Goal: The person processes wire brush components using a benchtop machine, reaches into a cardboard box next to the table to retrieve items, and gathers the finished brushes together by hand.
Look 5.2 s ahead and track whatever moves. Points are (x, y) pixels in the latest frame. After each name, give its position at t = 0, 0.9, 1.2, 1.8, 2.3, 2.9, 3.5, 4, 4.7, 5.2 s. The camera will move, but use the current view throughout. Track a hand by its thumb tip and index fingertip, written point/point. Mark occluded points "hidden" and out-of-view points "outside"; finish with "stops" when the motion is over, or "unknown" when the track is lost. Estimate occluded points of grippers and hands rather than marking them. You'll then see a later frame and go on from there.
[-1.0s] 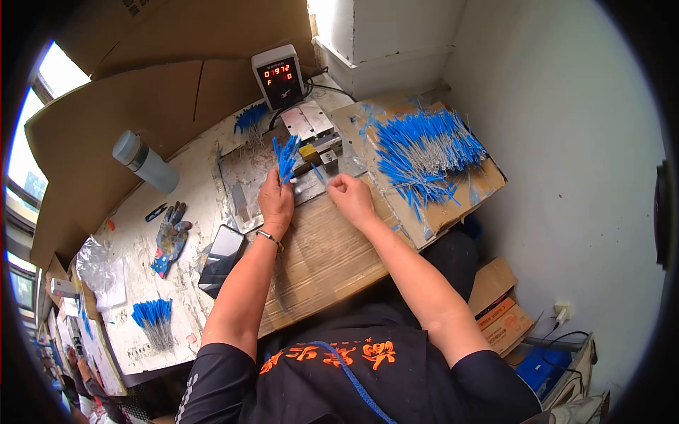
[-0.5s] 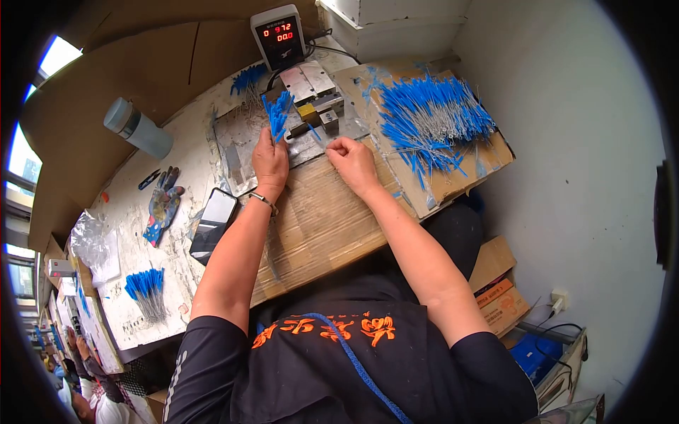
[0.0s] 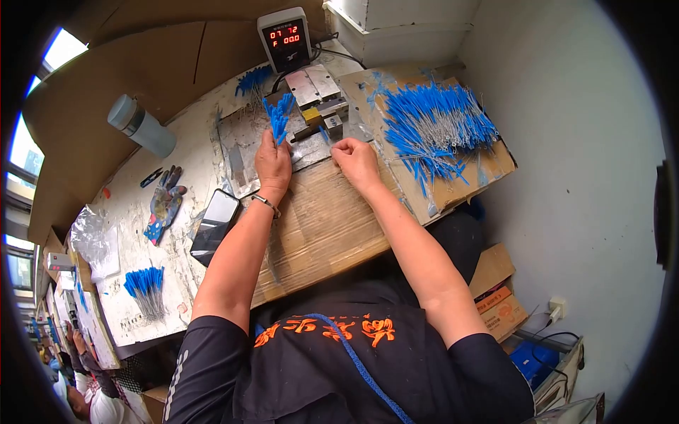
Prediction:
bunch of blue-tipped wire brushes: (278, 127) (289, 131) (297, 132) (307, 138) (281, 127) (282, 129) (293, 131) (305, 136) (289, 130) (288, 130)
single blue-tipped wire brush: hidden hidden hidden hidden (344, 139) (330, 139) (335, 141) hidden hidden hidden
left hand: (281, 139)/(282, 136) (289, 143)/(285, 138) (291, 143)/(288, 138) (299, 145)/(297, 142) (285, 142)/(282, 137) (285, 143)/(283, 139) (288, 145)/(286, 139) (295, 145)/(293, 142) (288, 141)/(285, 139) (287, 140)/(285, 139)
right hand: (333, 151)/(334, 151) (333, 149)/(333, 150) (380, 135)/(383, 133) (416, 125)/(415, 125) (360, 155)/(363, 156) (342, 154)/(344, 153) (344, 152)/(346, 150) (424, 141)/(429, 138) (408, 149)/(411, 149) (338, 150)/(339, 150)

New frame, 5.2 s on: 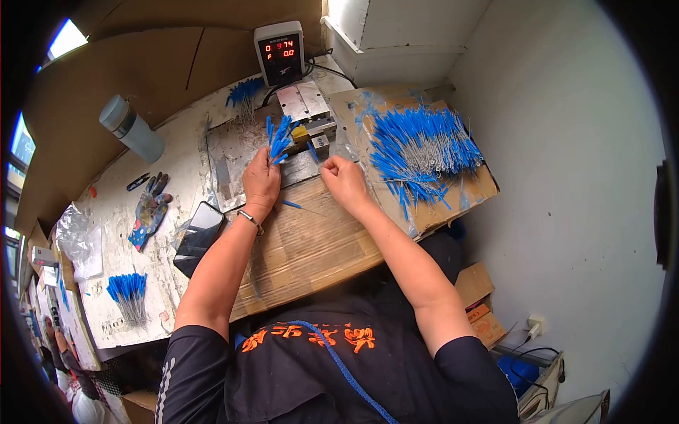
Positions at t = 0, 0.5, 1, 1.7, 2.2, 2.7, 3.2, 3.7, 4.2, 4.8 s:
bunch of blue-tipped wire brushes: (276, 146) (280, 148) (284, 150) (271, 145) (278, 148) (287, 153) (292, 156) (297, 211) (296, 216) (312, 242)
single blue-tipped wire brush: (300, 208) (300, 208) (300, 208) (320, 162) (316, 158) hidden hidden hidden hidden hidden
left hand: (275, 156)/(272, 155) (275, 160)/(274, 156) (278, 160)/(276, 158) (274, 158)/(271, 158) (277, 162)/(274, 159) (279, 164)/(278, 159) (280, 166)/(279, 162) (293, 216)/(289, 210) (295, 225)/(292, 222) (315, 252)/(324, 264)
right hand: (323, 170)/(325, 170) (321, 167)/(323, 167) (320, 207)/(325, 205) (330, 174)/(332, 176) (326, 171)/(329, 173) (324, 169)/(327, 169) (337, 154)/(338, 147) (328, 196)/(333, 181) (366, 162)/(365, 168) (322, 192)/(295, 196)

